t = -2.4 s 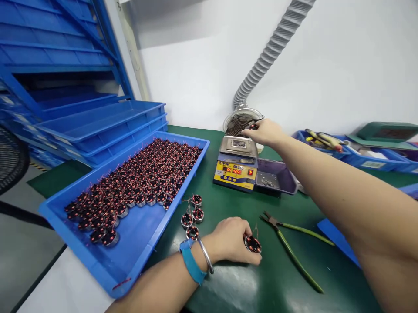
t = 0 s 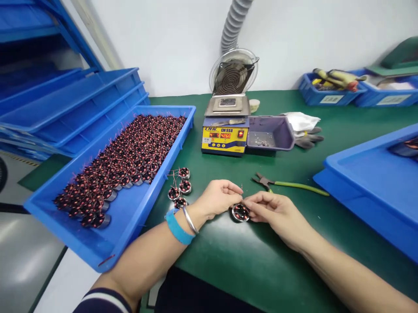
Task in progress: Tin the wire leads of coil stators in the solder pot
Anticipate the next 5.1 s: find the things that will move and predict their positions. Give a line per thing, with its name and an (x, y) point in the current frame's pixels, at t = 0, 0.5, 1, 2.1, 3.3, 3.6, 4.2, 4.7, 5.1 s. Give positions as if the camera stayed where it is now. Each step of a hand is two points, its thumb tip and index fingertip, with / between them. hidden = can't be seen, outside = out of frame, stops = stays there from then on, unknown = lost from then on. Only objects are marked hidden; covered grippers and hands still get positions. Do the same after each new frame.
copper-wound coil stator: (240, 212) (241, 213) (243, 217) (240, 218) (245, 223) stops
left hand: (241, 199)/(241, 193) (242, 199)/(243, 198) (245, 204)/(245, 202) (243, 205)/(244, 201) (249, 208)/(247, 199) (246, 208)/(241, 202) (251, 207)/(251, 209) (254, 209)/(252, 209) (256, 209)/(253, 210)
right hand: (241, 200)/(245, 206) (244, 196)/(243, 189) (246, 200)/(247, 194) (246, 200)/(249, 192) (253, 200)/(247, 194) (256, 201)/(250, 200) (253, 205)/(247, 199) (255, 204)/(254, 210) (257, 206)/(256, 212)

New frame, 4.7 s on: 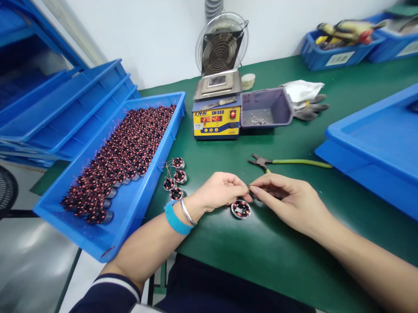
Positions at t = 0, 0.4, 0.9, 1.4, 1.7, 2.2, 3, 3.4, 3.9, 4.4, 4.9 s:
left hand: (249, 191)/(246, 192) (251, 191)/(247, 192) (245, 192)/(246, 193) (247, 191)/(246, 193) (248, 191)/(247, 191) (244, 192)/(245, 192) (245, 196)/(245, 196) (247, 199)/(247, 199) (243, 199)/(244, 199) stops
right hand: (248, 186)/(249, 192) (250, 188)/(250, 194) (264, 189)/(258, 189) (258, 184)/(255, 188) (256, 189)/(247, 193) (257, 193)/(249, 195) (257, 192)/(248, 197) (253, 193)/(253, 204) (254, 199)/(247, 200) stops

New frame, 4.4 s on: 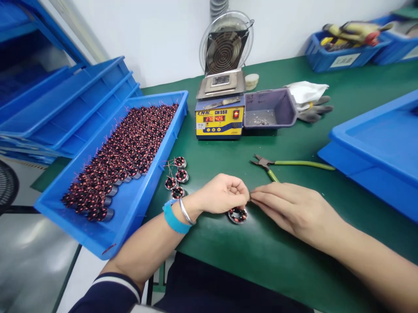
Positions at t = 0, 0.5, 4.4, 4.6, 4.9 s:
copper-wound coil stator: (237, 215) (237, 214) outside hidden hidden
copper-wound coil stator: (182, 176) (182, 176) (228, 188) (236, 200) (235, 205)
left hand: (245, 201)/(246, 201) (245, 202)/(246, 201) (232, 190)/(224, 188) (246, 204)/(231, 193) (235, 186)/(236, 180)
right hand: (255, 201)/(249, 201) (258, 202)/(250, 204) outside unknown

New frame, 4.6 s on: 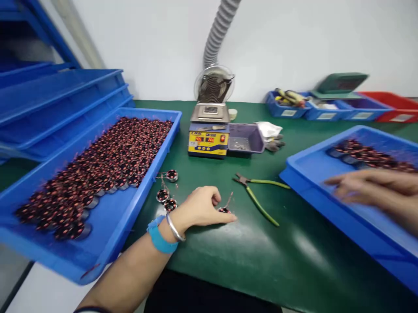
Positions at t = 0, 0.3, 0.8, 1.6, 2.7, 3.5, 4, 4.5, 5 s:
copper-wound coil stator: (223, 211) (223, 216) (223, 214) (223, 217) (224, 221) (222, 219) (227, 220) stops
left hand: (231, 215)/(219, 205) (222, 199)/(222, 193) (230, 199)/(226, 194) (223, 205)/(223, 193) (228, 208)/(228, 206) (226, 206)/(226, 200) (231, 205)/(230, 196) (232, 204)/(231, 204) (232, 205)/(232, 205)

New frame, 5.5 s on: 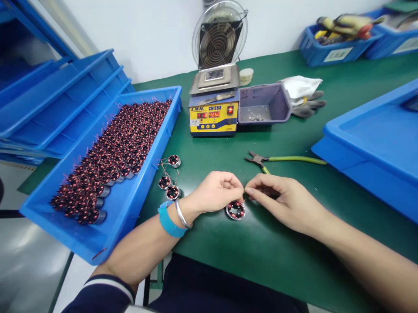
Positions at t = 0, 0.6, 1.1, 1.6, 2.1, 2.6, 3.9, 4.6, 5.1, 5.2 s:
left hand: (243, 192)/(242, 192) (247, 191)/(243, 190) (252, 189)/(244, 191) (249, 192)/(244, 193) (246, 192)/(244, 193) (245, 193)/(243, 193) (246, 200)/(244, 200) (243, 200)/(243, 200) (245, 200)/(244, 199) (247, 202)/(246, 200)
right hand: (245, 188)/(246, 197) (255, 189)/(244, 189) (256, 190)/(245, 191) (254, 193)/(247, 196) (254, 194)/(247, 193) (255, 192)/(246, 192) (246, 194)/(250, 208) (254, 200)/(249, 197) (254, 188)/(257, 193) (247, 189)/(256, 200)

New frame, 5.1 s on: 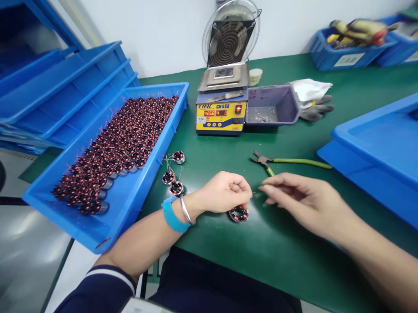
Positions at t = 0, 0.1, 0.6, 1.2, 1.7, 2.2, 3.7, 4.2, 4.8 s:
copper-wound coil stator: (238, 213) (239, 214) (247, 201) (256, 184) (237, 175) (247, 40) (229, 36) (361, 49) outside
copper-wound coil stator: (178, 157) (178, 157) (178, 157) (178, 157) (178, 157) (178, 157) hidden (211, 166) (212, 172)
left hand: (249, 199)/(249, 198) (251, 200)/(250, 198) (239, 161)/(233, 163) (254, 164)/(235, 170) (197, 133)/(201, 150) (238, 155)/(223, 147) (234, 169)/(222, 159) (212, 163)/(203, 154) (222, 168)/(208, 152)
right hand: (260, 187)/(262, 192) (254, 187)/(260, 199) (240, 206)/(243, 198) (247, 197)/(244, 183) (232, 190)/(226, 171) (235, 32)/(241, 44) (217, 39)/(227, 38) (361, 40)/(353, 39) outside

